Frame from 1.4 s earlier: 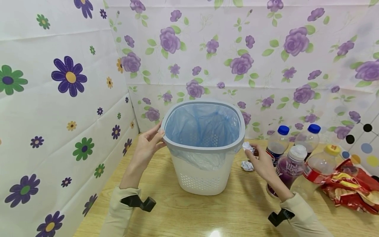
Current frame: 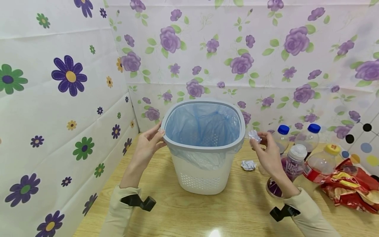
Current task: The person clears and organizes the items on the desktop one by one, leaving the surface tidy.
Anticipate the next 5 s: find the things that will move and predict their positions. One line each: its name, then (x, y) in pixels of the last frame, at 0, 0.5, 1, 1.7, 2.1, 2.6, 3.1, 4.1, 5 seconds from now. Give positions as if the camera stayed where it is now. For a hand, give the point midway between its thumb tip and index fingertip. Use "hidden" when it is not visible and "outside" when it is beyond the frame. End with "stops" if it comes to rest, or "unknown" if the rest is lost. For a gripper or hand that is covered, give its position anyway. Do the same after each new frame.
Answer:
crumpled white paper ball: (254, 136) (256, 133) (257, 129) (256, 123) (256, 120) (251, 119) (245, 119) (221, 143) hidden
right hand: (250, 136) (252, 132) (253, 129) (252, 122) (251, 118) (246, 118) (240, 117) (231, 112) (246, 120)

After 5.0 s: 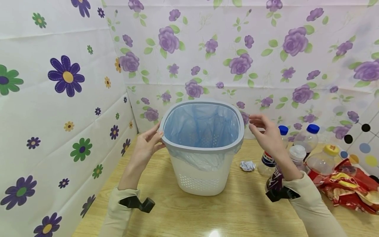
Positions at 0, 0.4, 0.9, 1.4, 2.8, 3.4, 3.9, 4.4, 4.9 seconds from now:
crumpled white paper ball: (248, 166) (248, 166) (248, 166) (248, 166) (243, 167) (239, 176) (239, 177) (241, 178) (244, 172)
right hand: (245, 121) (243, 131) (239, 139) (238, 146) (236, 166) (235, 177) (235, 179) (238, 179) (238, 170)

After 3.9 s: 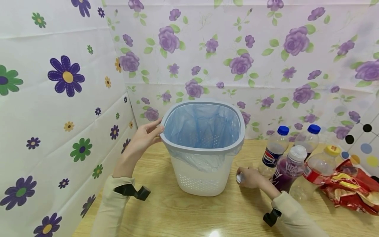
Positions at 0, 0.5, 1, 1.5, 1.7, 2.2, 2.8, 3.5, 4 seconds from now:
crumpled white paper ball: (239, 178) (242, 178) (244, 173) (248, 164) (249, 161) (250, 154) (253, 149) (257, 147) (260, 144)
right hand: (235, 179) (238, 180) (238, 170) (242, 161) (243, 158) (245, 153) (248, 148) (250, 145) (253, 143)

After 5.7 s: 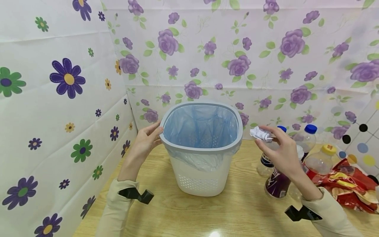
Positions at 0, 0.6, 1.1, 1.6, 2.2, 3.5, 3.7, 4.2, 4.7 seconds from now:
crumpled white paper ball: (261, 134) (254, 129) (250, 124) (250, 122) (245, 120) hidden hidden hidden hidden
right hand: (254, 133) (248, 128) (244, 124) (242, 122) (238, 119) (230, 119) (236, 118) (250, 121) (259, 126)

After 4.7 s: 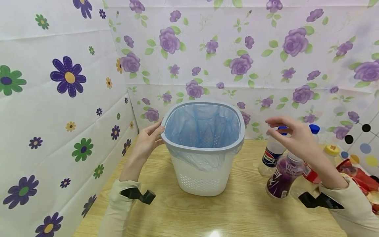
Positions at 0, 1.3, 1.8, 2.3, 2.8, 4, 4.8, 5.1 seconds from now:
purple drink bottle with white cap: (286, 172) (286, 172) (284, 173) (284, 173) (282, 173) (279, 164) (279, 156) (279, 152)
right hand: (262, 126) (282, 145) (282, 154) (283, 159) (281, 160) (282, 153) (285, 146) (285, 144)

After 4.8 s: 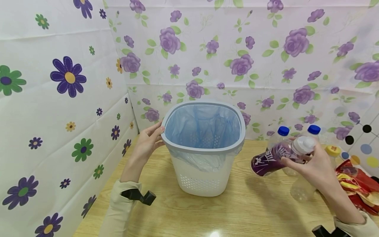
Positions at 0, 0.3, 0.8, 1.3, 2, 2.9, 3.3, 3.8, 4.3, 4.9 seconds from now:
purple drink bottle with white cap: (280, 157) (280, 153) (282, 147) (287, 142) (293, 133) hidden hidden (303, 104) (291, 101) (254, 113)
right hand: (286, 147) (286, 145) (288, 142) (295, 138) (305, 130) unknown

